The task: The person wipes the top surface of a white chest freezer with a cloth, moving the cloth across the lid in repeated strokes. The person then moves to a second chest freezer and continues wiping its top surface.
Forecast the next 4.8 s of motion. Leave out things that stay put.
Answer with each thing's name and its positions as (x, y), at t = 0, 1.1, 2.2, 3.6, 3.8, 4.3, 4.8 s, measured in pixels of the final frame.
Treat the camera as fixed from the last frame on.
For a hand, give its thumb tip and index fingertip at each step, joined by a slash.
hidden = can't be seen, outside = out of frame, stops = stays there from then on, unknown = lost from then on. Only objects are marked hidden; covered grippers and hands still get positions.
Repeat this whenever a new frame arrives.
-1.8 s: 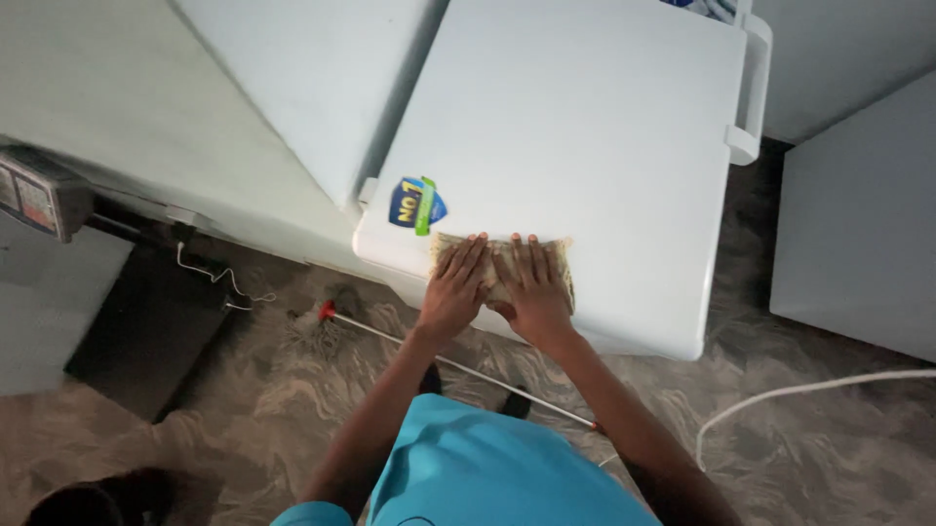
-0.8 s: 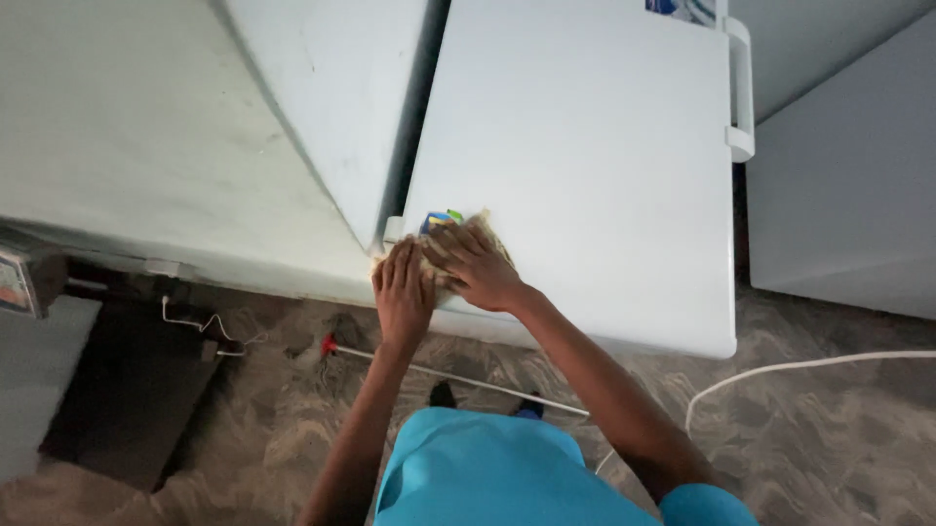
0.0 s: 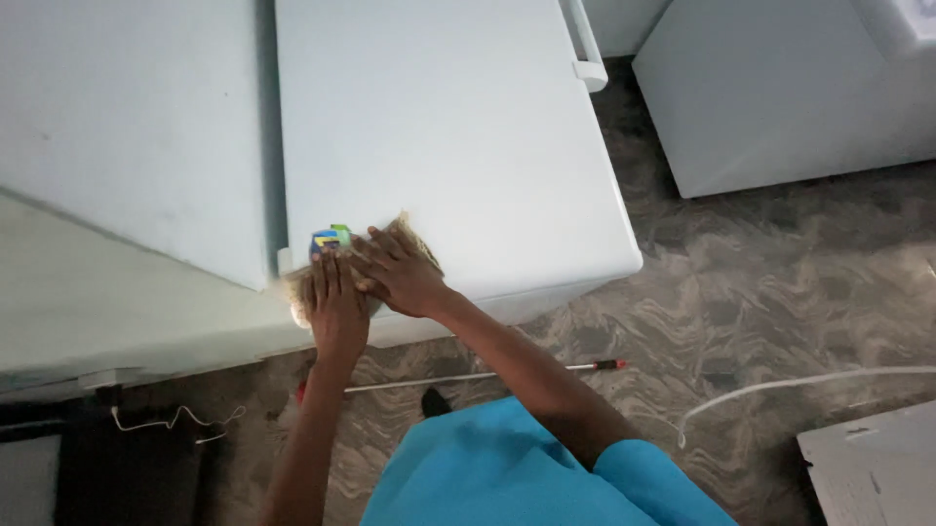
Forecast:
tan frayed cloth: (364, 272) (531, 243) (605, 248) (576, 257) (575, 255) (602, 214) (574, 157)
left hand: (361, 291)/(339, 257) (528, 248)/(515, 216) (621, 261)/(605, 223) (599, 266)/(583, 227) (612, 260)/(593, 220) (634, 202)/(610, 177) (600, 150)/(585, 120)
right hand: (364, 288)/(350, 255) (537, 239)/(535, 212) (616, 246)/(622, 221) (593, 254)/(611, 228) (589, 251)/(604, 228) (611, 213)/(611, 191) (593, 163)/(589, 163)

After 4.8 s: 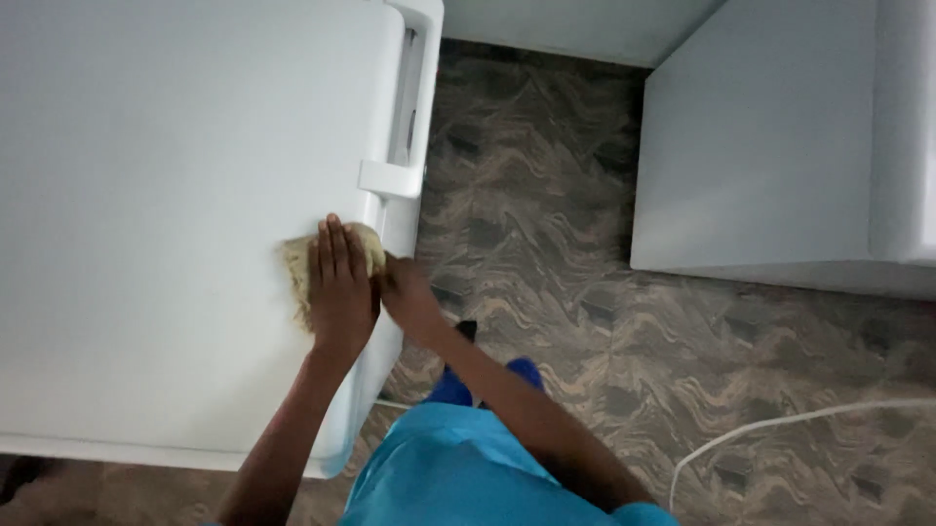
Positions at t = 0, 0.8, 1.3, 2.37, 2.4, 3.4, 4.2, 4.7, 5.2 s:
tan frayed cloth: (333, 270) (349, 237) (328, 276) (306, 310) (306, 304) (284, 354) outside (193, 453) (193, 410)
left hand: (371, 271)/(347, 228) (355, 265)/(334, 221) (341, 290)/(324, 244) (334, 331)/(312, 277) (335, 323)/(313, 270) (306, 353)/(290, 304) (288, 474)/(264, 439) (291, 363)/(244, 345) (270, 342)/(231, 327)
right hand: (381, 274)/(384, 269) (390, 273)/(374, 246) (393, 266)/(375, 250) (380, 291)/(367, 283) (381, 286)/(369, 277) (372, 310)/(346, 291) (353, 421)/(327, 397) (294, 344)/(273, 312) (284, 334)/(284, 305)

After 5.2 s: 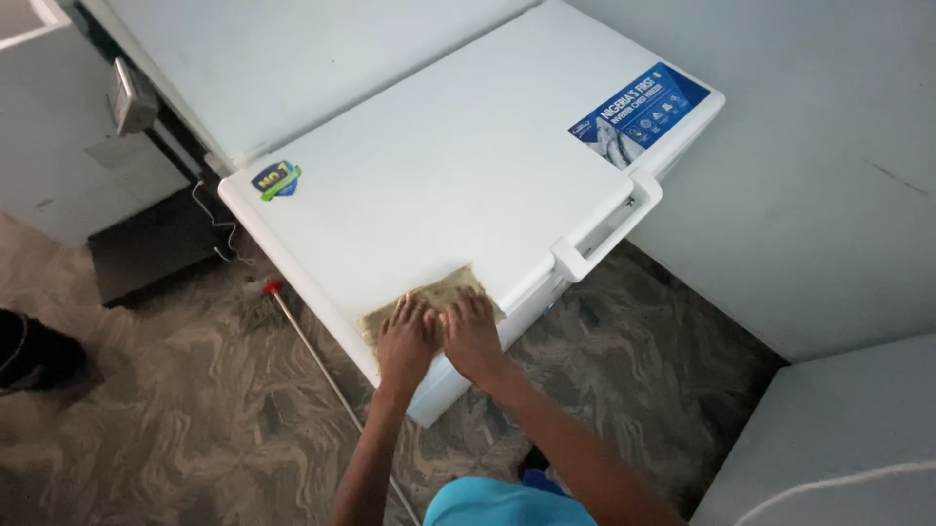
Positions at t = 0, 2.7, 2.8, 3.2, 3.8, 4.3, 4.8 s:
tan frayed cloth: (431, 314) (410, 288) (410, 288) (410, 288) (410, 288) (400, 268) (408, 211)

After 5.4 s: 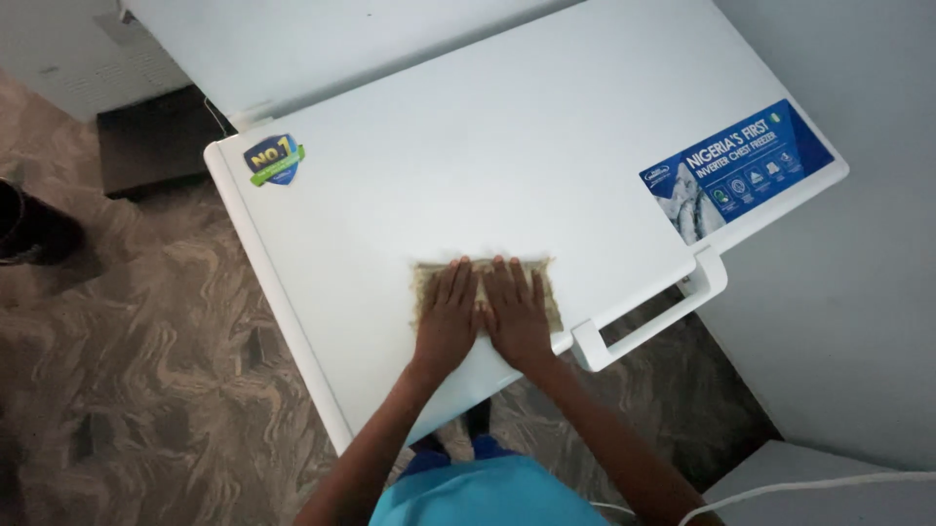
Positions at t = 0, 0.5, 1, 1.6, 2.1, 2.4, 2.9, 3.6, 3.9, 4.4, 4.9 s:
tan frayed cloth: (486, 297) (399, 299) (329, 225) (299, 120) (322, 142) (320, 141) (314, 114) (311, 138) (319, 149) (317, 169) (321, 238)
left hand: (477, 308)/(470, 269) (409, 315)/(393, 279) (345, 245)/(323, 208) (313, 157)/(289, 124) (334, 168)/(310, 138) (330, 165)/(310, 136) (321, 135)/(303, 109) (322, 154)/(301, 129) (327, 161)/(304, 134) (330, 184)/(307, 158) (337, 251)/(313, 218)
right hand: (483, 305)/(489, 269) (414, 314)/(413, 275) (354, 243)/(344, 207) (319, 154)/(308, 120) (339, 166)/(332, 136) (337, 164)/(329, 135) (330, 135)/(323, 109) (326, 153)/(323, 126) (332, 160)/(328, 131) (335, 181)/(331, 153) (342, 245)/(336, 209)

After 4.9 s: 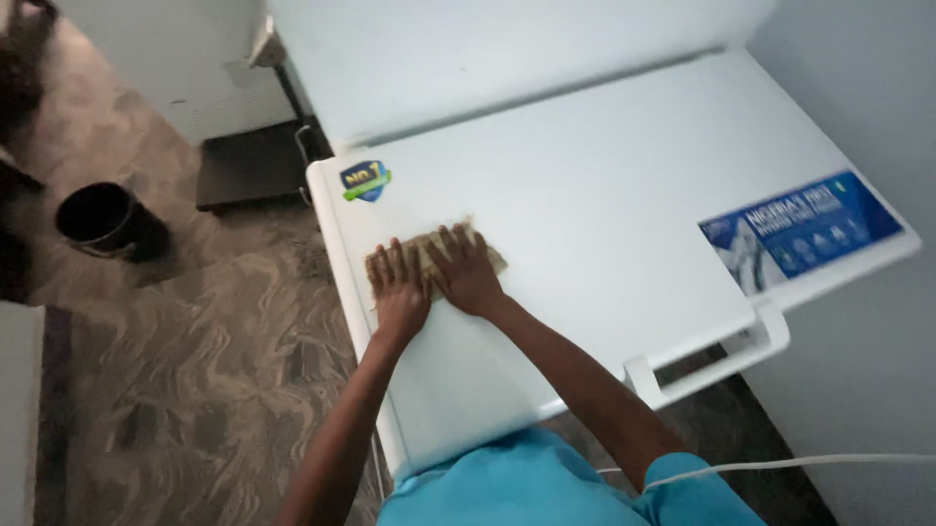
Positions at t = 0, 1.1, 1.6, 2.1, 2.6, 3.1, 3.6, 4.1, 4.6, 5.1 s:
tan frayed cloth: (434, 263) (512, 397) (596, 380) (627, 387) (690, 354) (746, 303) (810, 303) (840, 298) (844, 299) (852, 285)
left hand: (427, 277)/(410, 247) (511, 423)/(498, 376) (598, 407)/(585, 364) (626, 410)/(614, 368) (690, 375)/(678, 337) (753, 329)/(745, 289) (814, 326)/(805, 288) (837, 316)/(829, 281) (846, 312)/(833, 280) (849, 299)/(845, 266)
right hand: (432, 273)/(430, 241) (515, 414)/(514, 375) (608, 397)/(604, 366) (648, 398)/(644, 370) (716, 368)/(710, 339) (763, 321)/(761, 294) (837, 320)/(835, 291) (858, 311)/(858, 285) (864, 305)/(855, 283) (870, 291)/(866, 269)

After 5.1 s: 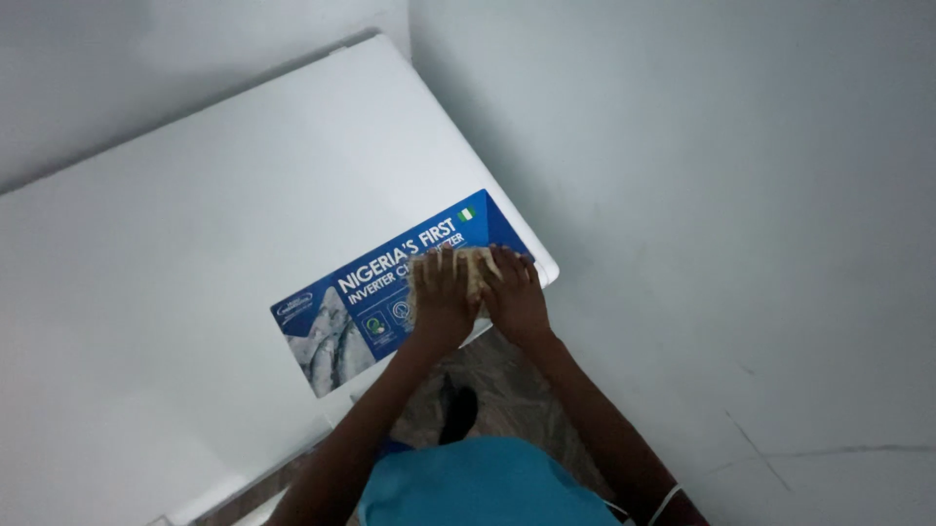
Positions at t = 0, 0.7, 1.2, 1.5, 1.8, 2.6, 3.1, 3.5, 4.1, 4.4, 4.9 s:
tan frayed cloth: (468, 281) (454, 273) (444, 249) (422, 222) (392, 176) (332, 83) (276, 40) (287, 63) (293, 60) (273, 37) (277, 27)
left hand: (475, 296)/(460, 257) (463, 286)/(450, 247) (451, 262)/(446, 223) (430, 234)/(425, 197) (405, 184)/(398, 149) (347, 84)/(324, 52) (292, 37)/(265, 8) (309, 67)/(276, 37) (312, 68)/(281, 34) (296, 49)/(266, 16) (291, 32)/(273, 1)
right hand: (480, 287)/(481, 259) (459, 281)/(474, 253) (449, 259)/(462, 229) (431, 228)/(443, 200) (405, 181)/(413, 151) (344, 77)/(340, 50) (288, 28)/(285, 8) (304, 53)/(300, 31) (301, 58)/(291, 27) (286, 32)/outside (295, 31)/outside

